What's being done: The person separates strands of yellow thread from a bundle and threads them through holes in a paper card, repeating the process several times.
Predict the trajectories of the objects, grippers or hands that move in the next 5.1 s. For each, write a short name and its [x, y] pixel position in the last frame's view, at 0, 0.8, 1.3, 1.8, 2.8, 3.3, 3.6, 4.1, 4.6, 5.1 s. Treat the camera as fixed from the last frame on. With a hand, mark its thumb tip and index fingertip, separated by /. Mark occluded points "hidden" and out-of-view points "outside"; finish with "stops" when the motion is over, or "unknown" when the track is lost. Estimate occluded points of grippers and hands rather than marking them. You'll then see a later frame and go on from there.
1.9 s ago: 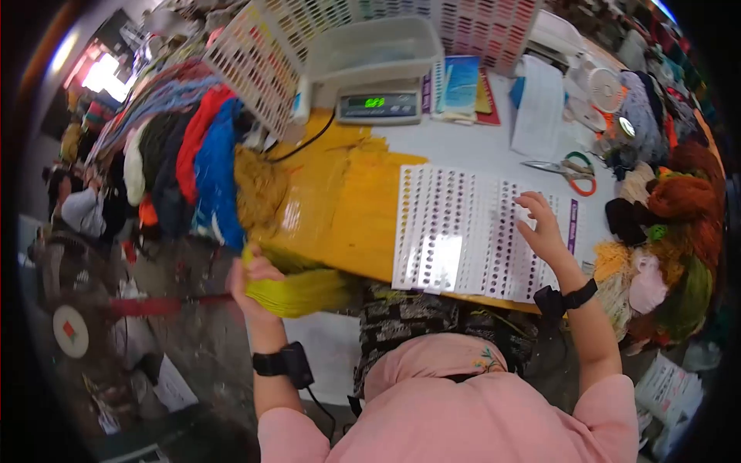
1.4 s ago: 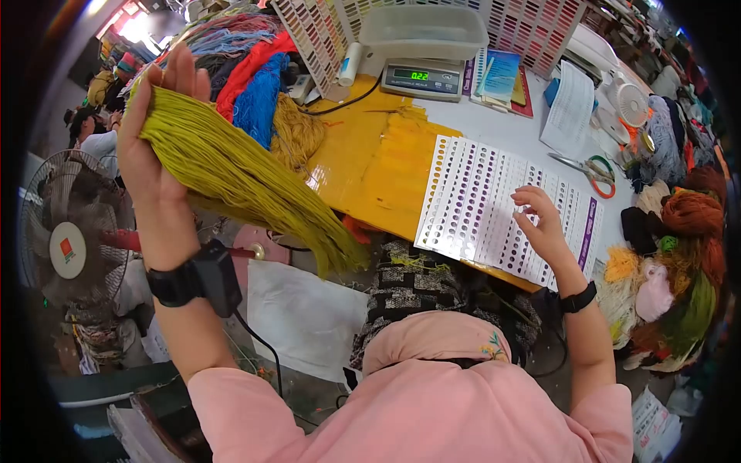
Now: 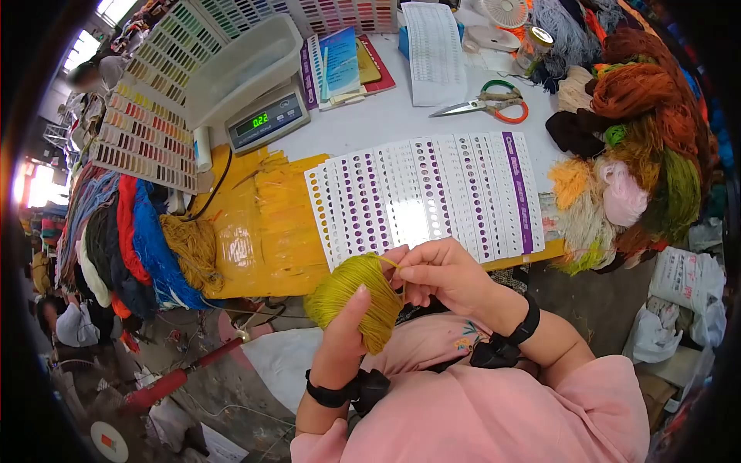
left hand: [352, 283]/[393, 251] [346, 270]/[391, 247] [342, 269]/[387, 246] [351, 270]/[392, 243] [368, 262]/[388, 248] [379, 264]/[386, 249] [382, 259]/[393, 248] [379, 259]/[388, 248] [375, 262]/[387, 254] [348, 271]/[387, 252]
right hand: [406, 272]/[396, 274] [398, 277]/[391, 278] [421, 275]/[412, 278] [402, 271]/[397, 273] [414, 255]/[401, 258] [402, 263]/[391, 260] [397, 273]/[390, 269] [402, 268]/[391, 265] [411, 271]/[400, 266] [390, 284]/[378, 275]

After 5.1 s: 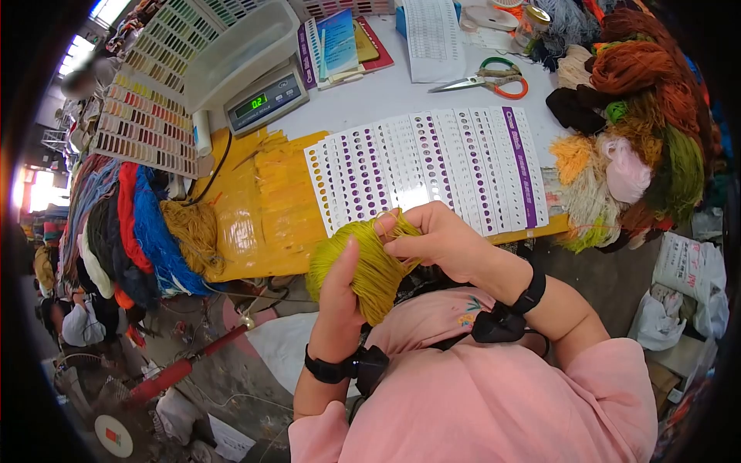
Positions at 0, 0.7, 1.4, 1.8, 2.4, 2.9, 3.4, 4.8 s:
yellow-green thread bundle: [359, 264] [344, 291] [253, 314] [238, 264] [294, 178] [290, 170] [281, 174] [288, 171]
bunch of yellow-green strands: hidden [394, 235] [452, 182] [525, 114] [435, 127] [431, 123] [428, 129] [417, 131]
white punched thread card: [322, 191] [322, 191] [322, 191] [322, 191] [336, 201] [343, 205] [343, 204] [347, 210]
left hand: [347, 235]/[387, 217] [356, 275]/[371, 256] [193, 325]/[194, 327] [213, 220]/[222, 212] [324, 162]/[324, 167] [323, 155]/[327, 160] [305, 158]/[306, 164] [306, 156]/[313, 157]
right hand: [391, 248]/[378, 240] [398, 258]/[385, 252] [592, 88]/[585, 91] [430, 103]/[425, 105] [342, 155]/[341, 144] [327, 175]/[324, 148] [327, 170]/[327, 151] [323, 160]/[320, 157]

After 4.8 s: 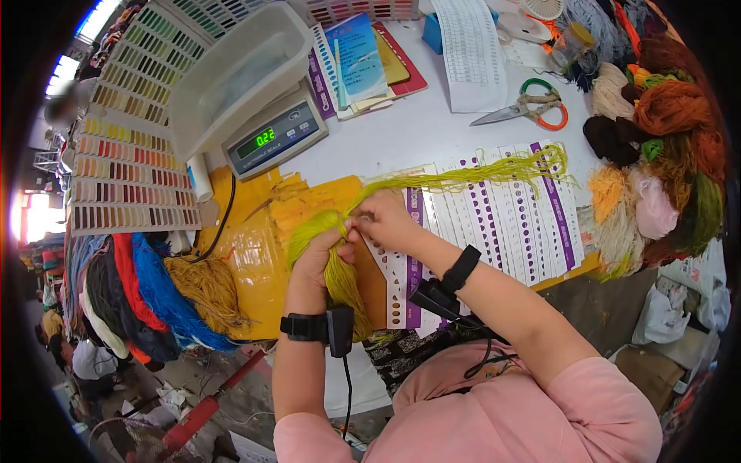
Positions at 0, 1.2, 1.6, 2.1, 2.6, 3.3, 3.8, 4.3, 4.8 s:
yellow-green thread bundle: [321, 237] [299, 243] [250, 306] [303, 257] [238, 324] [344, 364] [387, 380] [391, 377] [389, 373]
bunch of yellow-green strands: [463, 177] [264, 215] [296, 256] [262, 257] [283, 266] [252, 212] stops
white punched thread card: [394, 278] [394, 268] [394, 269] [393, 268] [402, 268] [380, 265] stops
left hand: [341, 218]/[348, 217] [329, 224]/[322, 217] [229, 271]/[233, 270] [338, 238]/[341, 232] [218, 299]/[222, 294] [330, 349]/[359, 306] [382, 368]/[415, 331] [410, 361]/[420, 333] [404, 355]/[420, 336]
right hand: [359, 219]/[355, 214] [362, 220]/[351, 216] [360, 220]/[351, 218] [357, 214]/[348, 211] [359, 234]/[353, 215] [403, 306]/[402, 302] [421, 354]/[415, 357] [442, 348]/[435, 354] [435, 350]/[427, 353]

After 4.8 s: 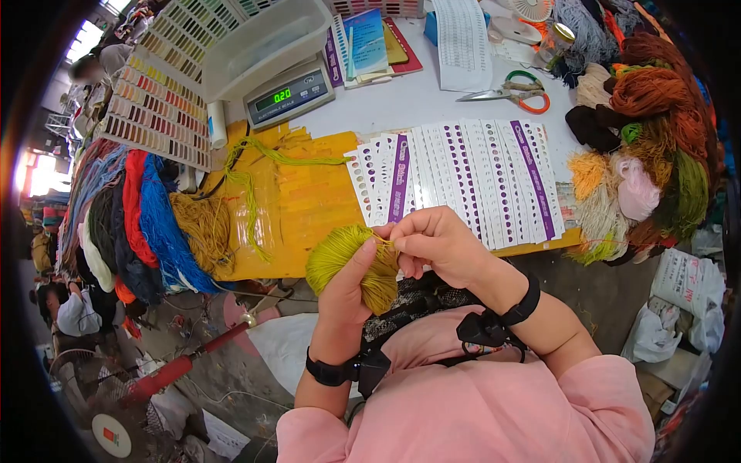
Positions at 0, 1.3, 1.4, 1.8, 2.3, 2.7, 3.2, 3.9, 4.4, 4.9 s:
left hand: [368, 242]/[386, 230] [372, 249]/[382, 231] [376, 252]/[381, 232] [370, 247]/[378, 230] [339, 245]/[370, 230] [350, 244]/[376, 226] [345, 249]/[369, 223] [356, 248]/[369, 222] [356, 241]/[371, 228] [323, 247]/[360, 227]
right hand: [398, 241]/[391, 246] [391, 245]/[386, 247] [389, 247]/[386, 250] [389, 245]/[390, 252] [395, 237]/[386, 242] [381, 252]/[376, 252] [391, 237]/[380, 240] [376, 247]/[366, 243] [376, 255]/[371, 253] [375, 257]/[368, 255]

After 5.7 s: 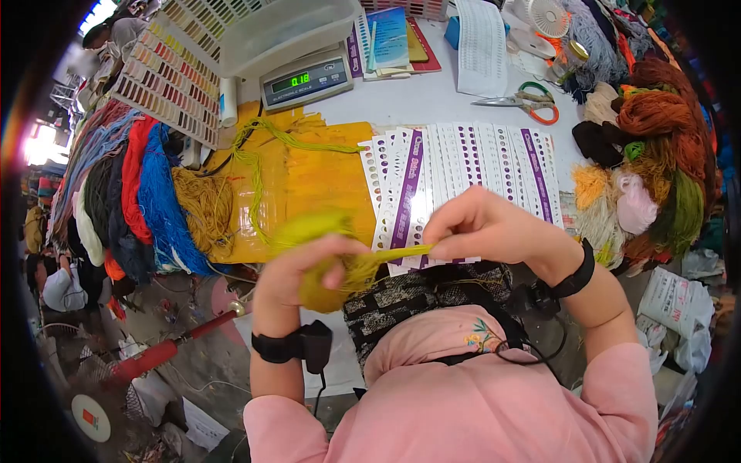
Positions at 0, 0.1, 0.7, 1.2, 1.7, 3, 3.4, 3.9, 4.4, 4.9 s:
yellow-green thread bundle: [318, 255] [293, 263] [235, 306] [334, 158] [340, 155] [346, 162] [218, 215] [197, 248] [310, 282] [337, 287]
bunch of yellow-green strands: [399, 252] [425, 210] [625, 128] [496, 135] [484, 132] [475, 143] [283, 170] [265, 157] stops
purple-striped Cross Stitch card: hidden hidden hidden hidden hidden hidden [515, 196] [515, 196] [532, 201] [510, 186]
left hand: [327, 234]/[339, 248] [243, 228]/[241, 237] [167, 303]/[168, 303] [366, 140]/[368, 142] [374, 146]/[374, 157] [379, 158]/[378, 156] [197, 168]/[198, 179] [172, 212]/[175, 209] [288, 258]/[298, 259] [329, 268]/[336, 271]
right hand: [437, 249]/[437, 255] [494, 173]/[486, 180] [688, 99]/[685, 97] [396, 141]/[402, 141] [385, 160]/[386, 135] [388, 145]/[391, 141] [378, 157]/[384, 137] [374, 159]/[380, 130] [522, 216]/[531, 178] [528, 207]/[538, 177]

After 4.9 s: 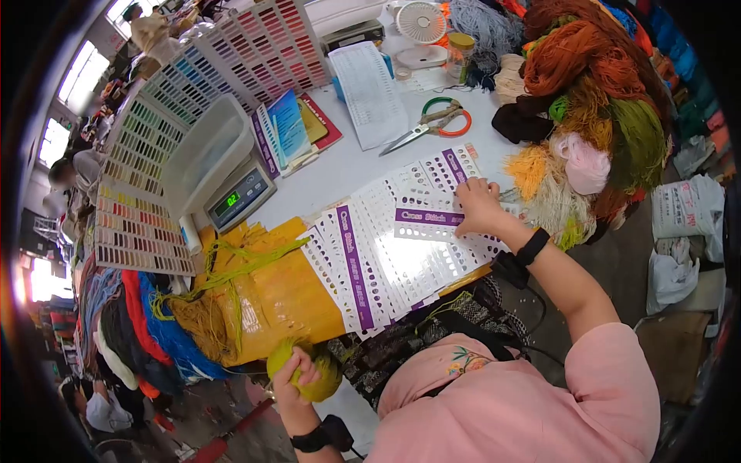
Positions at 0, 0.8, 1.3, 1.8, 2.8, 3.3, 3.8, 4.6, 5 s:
yellow-green thread bundle: [303, 368] [327, 328] [301, 372] [290, 373] [308, 348] stops
white punched card with purple stripe: [346, 270] [346, 270] [350, 271] [349, 271] [323, 274] stops
purple-striped Cross Stitch card: [440, 218] [462, 206] stops
left hand: [292, 356]/[298, 357] [362, 322]/[364, 311] [302, 370]/[310, 347] [290, 369]/[303, 343] [298, 330]/[325, 304] [316, 325]/[327, 304] [303, 326]/[323, 297] [313, 324]/[328, 305] [306, 324]/[325, 300]
right hand: [463, 231]/[463, 197] [395, 254]/[380, 239] [393, 314]/[357, 305] [400, 312]/[371, 303] [335, 315]/[334, 319] [343, 317]/[335, 319] [326, 317]/[325, 319] stops

